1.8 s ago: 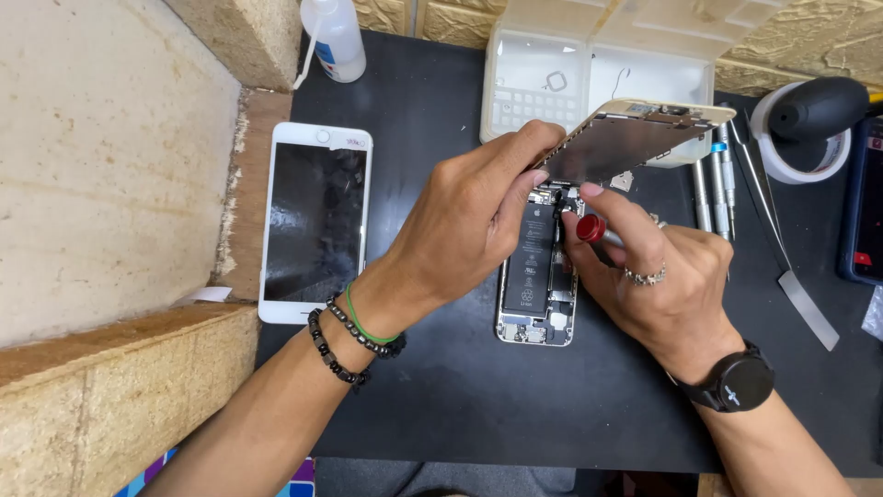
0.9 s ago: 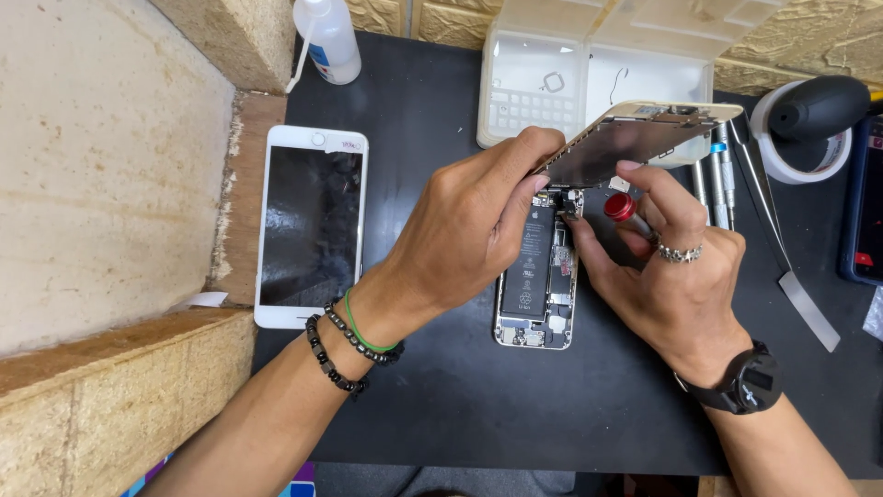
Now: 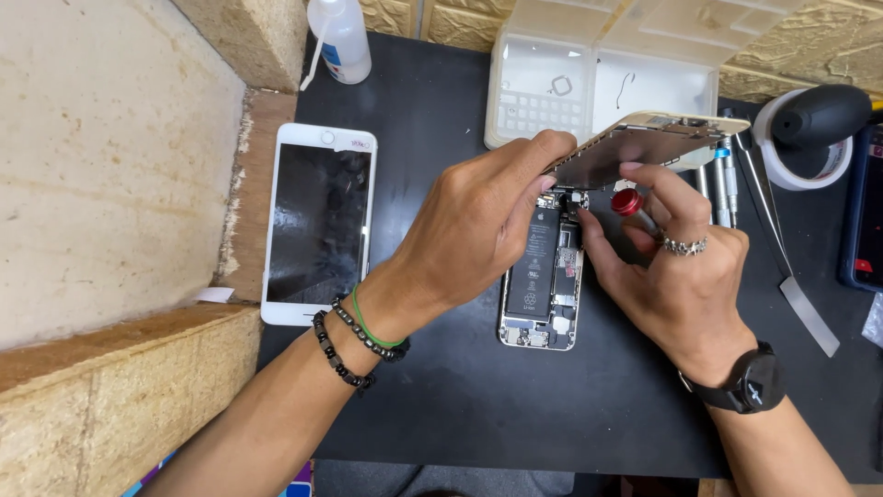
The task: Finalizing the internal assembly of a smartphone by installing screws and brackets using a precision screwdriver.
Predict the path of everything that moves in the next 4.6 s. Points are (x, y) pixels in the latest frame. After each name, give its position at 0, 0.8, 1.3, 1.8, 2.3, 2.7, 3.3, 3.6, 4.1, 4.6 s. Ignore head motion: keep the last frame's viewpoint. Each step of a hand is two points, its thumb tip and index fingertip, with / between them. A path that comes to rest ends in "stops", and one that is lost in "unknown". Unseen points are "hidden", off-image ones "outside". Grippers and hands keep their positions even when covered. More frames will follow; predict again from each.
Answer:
gold-edged phone display assembly: (639, 148) (632, 138) (634, 140) (639, 139) (636, 139) (636, 140) (634, 139) (636, 140) (630, 124) (478, 113)
red-capped precision screwdriver: (643, 220) (652, 210) (629, 217) (585, 233) (608, 238) (601, 257) (619, 244) (604, 256) (681, 252) (695, 206)
left hand: (542, 173)/(569, 165) (539, 170)/(562, 161) (542, 170)/(567, 163) (539, 173)/(563, 161) (539, 172)/(564, 162) (540, 168)/(564, 162) (540, 170)/(564, 163) (541, 169)/(565, 163) (538, 157)/(555, 148) (422, 180)/(449, 139)
right hand: (589, 211)/(641, 176) (592, 208)/(646, 166) (578, 210)/(614, 180) (585, 216)/(580, 207) (598, 217)/(588, 212) (609, 224)/(573, 228) (599, 205)/(580, 213) (585, 207)/(601, 242) (622, 213)/(629, 209) (687, 209)/(673, 180)

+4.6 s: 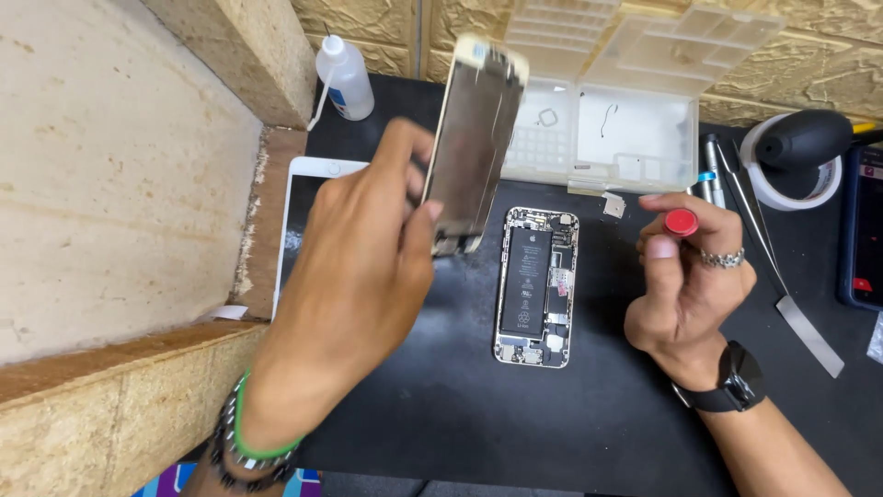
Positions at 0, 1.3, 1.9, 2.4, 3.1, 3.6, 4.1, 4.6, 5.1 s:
gold-edged phone display assembly: (473, 145) (428, 241) (426, 241) (411, 213) stops
red-capped precision screwdriver: (676, 229) (689, 211) (672, 203) (609, 171) (589, 183) (591, 184) (581, 191) (589, 206) (585, 185)
left hand: (416, 207)/(439, 172) (404, 270)/(399, 254) (406, 282)/(392, 249) (476, 258)/(497, 260) (508, 226)/(502, 225) (502, 221)/(493, 237) (501, 218)/(488, 239) (501, 216)/(494, 232) (503, 218)/(494, 228)
right hand: (667, 232)/(656, 205) (691, 201)/(722, 199) (655, 194)/(779, 171) (591, 164)/(671, 141) (575, 176)/(649, 163) (574, 179)/(661, 172) (560, 193)/(637, 174) (537, 210)/(578, 206) (555, 195)/(617, 156)

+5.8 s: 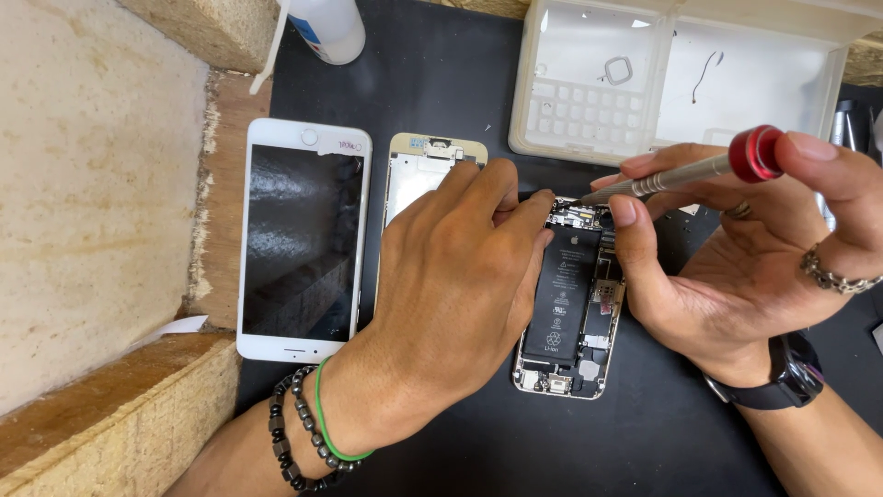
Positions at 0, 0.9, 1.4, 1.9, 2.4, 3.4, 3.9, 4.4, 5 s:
red-capped precision screwdriver: (671, 178) (665, 185) (681, 179) (675, 182) (667, 187) (661, 187) (656, 189) (655, 198) (650, 205)
right hand: (614, 184)/(737, 141) (603, 186)/(748, 156) (619, 187)/(739, 144) (616, 182)/(752, 151) (600, 178)/(760, 156) (596, 200)/(680, 156) (593, 202)/(723, 187) (576, 200)/(680, 170) (582, 201)/(740, 187)

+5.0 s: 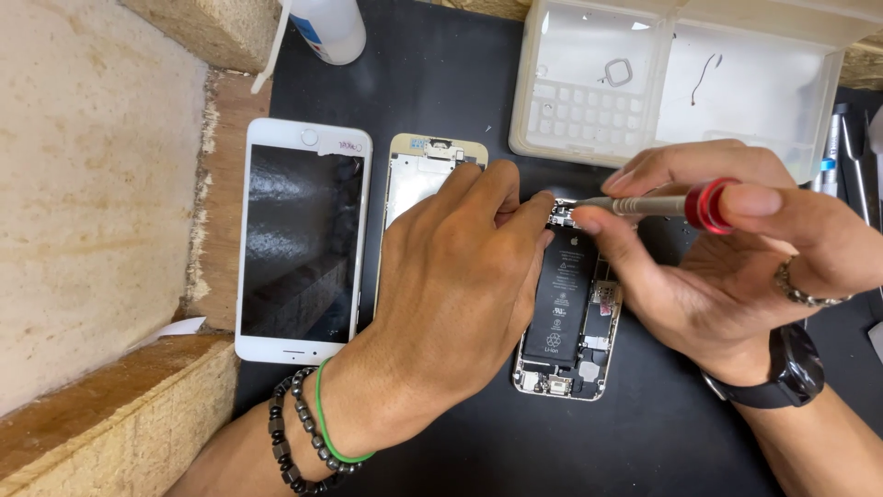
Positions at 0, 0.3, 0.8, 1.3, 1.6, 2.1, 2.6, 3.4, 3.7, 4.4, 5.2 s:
red-capped precision screwdriver: (651, 204) (650, 198) (646, 201) (659, 194) (662, 192) (701, 188) (763, 168) (771, 161) (751, 166) (712, 185) (692, 192)
left hand: (529, 215)/(522, 237) (532, 218)/(519, 238) (532, 216)/(518, 244) (537, 217)/(531, 226) (535, 215)/(521, 240) (534, 217)/(522, 241) (539, 221)/(560, 192) (542, 218)/(566, 207) (546, 229)/(558, 189) (546, 226)/(552, 191) (511, 221)/(544, 200)
right hand: (582, 201)/(743, 186) (595, 199)/(775, 190) (672, 222)/(628, 198) (611, 203)/(766, 185) (631, 185)/(810, 268) (632, 164)/(677, 228) (708, 149)/(844, 126) (741, 140)/outside (715, 145)/outside (664, 160)/(792, 155) (643, 172)/(830, 183)

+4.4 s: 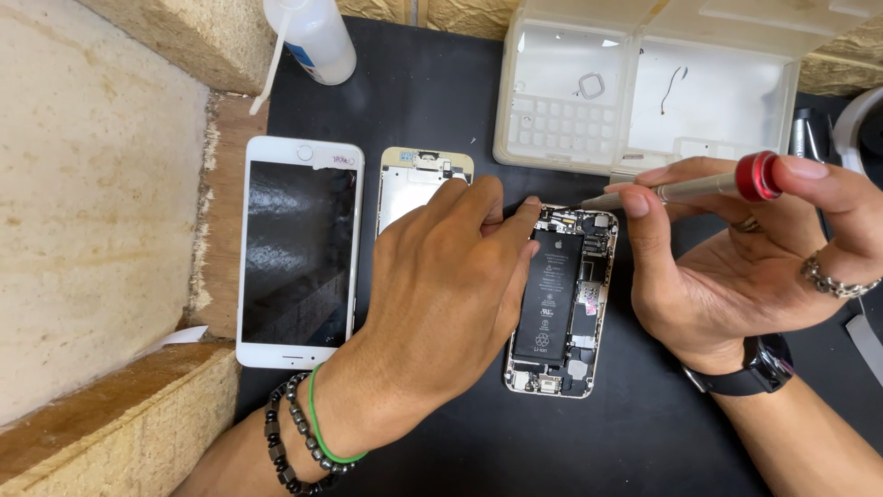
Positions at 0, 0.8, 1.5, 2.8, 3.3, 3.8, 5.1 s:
red-capped precision screwdriver: (676, 191) (657, 197) (652, 198) (659, 196) (651, 196) (642, 201) (656, 207)
left hand: (527, 233)/(531, 200) (495, 228)/(524, 208) (480, 200)/(511, 180) unknown
right hand: (634, 168)/(742, 161) (615, 180)/(770, 186) (607, 179)/(764, 199) (617, 179)/(763, 190) (613, 180)/(759, 197) (607, 188)/(743, 193) (601, 190)/(751, 204)

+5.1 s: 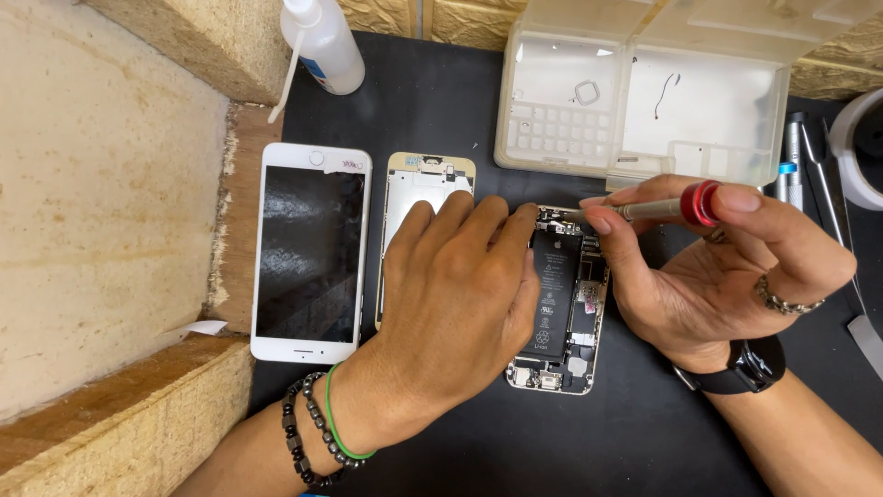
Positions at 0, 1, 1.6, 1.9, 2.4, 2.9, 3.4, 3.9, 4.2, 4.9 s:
red-capped precision screwdriver: (646, 210) (639, 212) (639, 214) (639, 215) (638, 217) (635, 218) (615, 230) (615, 225) (611, 223) (618, 215)
right hand: (595, 195)/(730, 207) (596, 198)/(723, 206) (591, 203)/(719, 201) (597, 197)/(721, 202) (605, 205)/(723, 202) (597, 199)/(723, 205) (567, 230)/(671, 216) (564, 217)/(702, 218) (551, 226)/(691, 219) (568, 215)/(690, 204)

